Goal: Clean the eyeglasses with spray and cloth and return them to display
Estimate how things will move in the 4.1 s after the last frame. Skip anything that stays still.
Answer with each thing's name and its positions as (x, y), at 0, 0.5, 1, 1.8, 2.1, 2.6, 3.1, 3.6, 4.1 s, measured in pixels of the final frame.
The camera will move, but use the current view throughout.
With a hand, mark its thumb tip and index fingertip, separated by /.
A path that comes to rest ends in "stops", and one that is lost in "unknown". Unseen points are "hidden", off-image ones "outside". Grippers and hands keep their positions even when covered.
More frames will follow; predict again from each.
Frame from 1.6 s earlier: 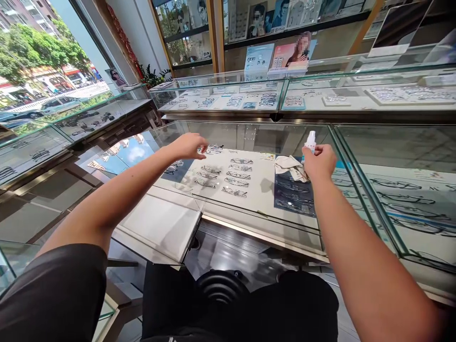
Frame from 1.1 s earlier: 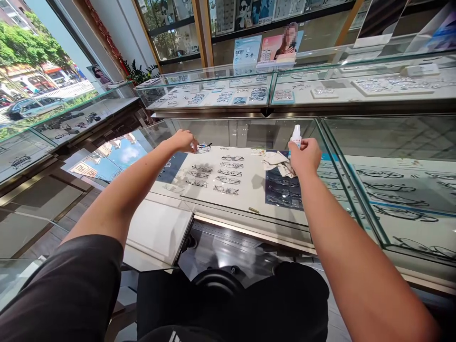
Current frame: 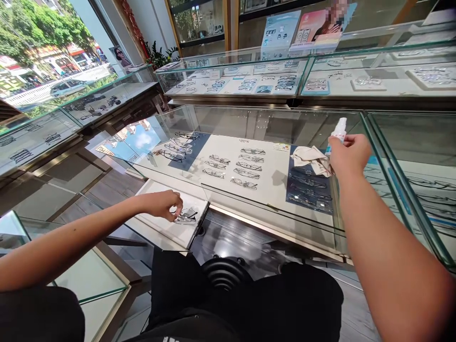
small white spray bottle with blue label: (338, 134) (338, 135) (342, 137) (341, 139) (342, 138) (349, 136) (348, 135) (346, 133) (344, 133)
thin-framed eyeglasses with dark temples: (185, 216) (195, 168) (223, 148) stops
left hand: (171, 217)/(175, 219) (191, 171)/(191, 171) (219, 151)/(219, 154) (223, 155)/(224, 156) (226, 154)/(226, 154) (212, 175)/(213, 177) (182, 191)/(178, 197) (170, 155)/(172, 155) (171, 160)/(171, 160)
right hand: (329, 141)/(340, 141) (330, 142)/(340, 142) (333, 143)/(341, 143) (333, 144)/(341, 144) (333, 143)/(341, 144) (337, 141)/(348, 135) (334, 145)/(353, 137) (333, 142)/(352, 137) (330, 142)/(348, 137)

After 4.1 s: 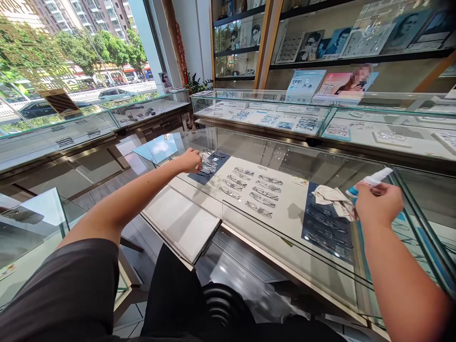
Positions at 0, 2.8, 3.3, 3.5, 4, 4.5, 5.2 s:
thin dark-framed eyeglasses: (204, 163) (205, 171) (204, 174) stops
left hand: (196, 172)/(196, 171) (199, 176)/(199, 176) (197, 183)/(198, 182) (190, 202)/(190, 200) (196, 179)/(195, 179) (206, 158)/(206, 157) (208, 159)/(207, 159)

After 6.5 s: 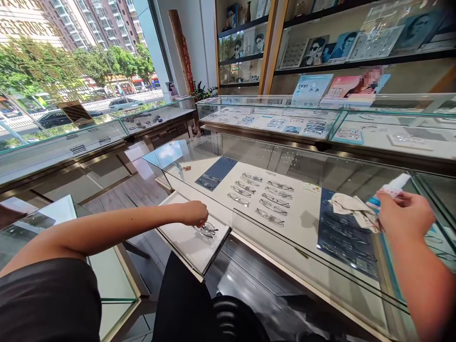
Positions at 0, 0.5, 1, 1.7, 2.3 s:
small white spray bottle with blue label: (389, 190) (394, 192) (400, 193) (402, 195) (396, 193)
black-framed eyeglasses: (207, 230) (214, 195) (218, 169) (220, 170) (223, 167)
left hand: (197, 223)/(197, 226) (208, 191)/(208, 195) (213, 170)/(215, 174) (214, 172)/(215, 176) (224, 173)/(223, 170)

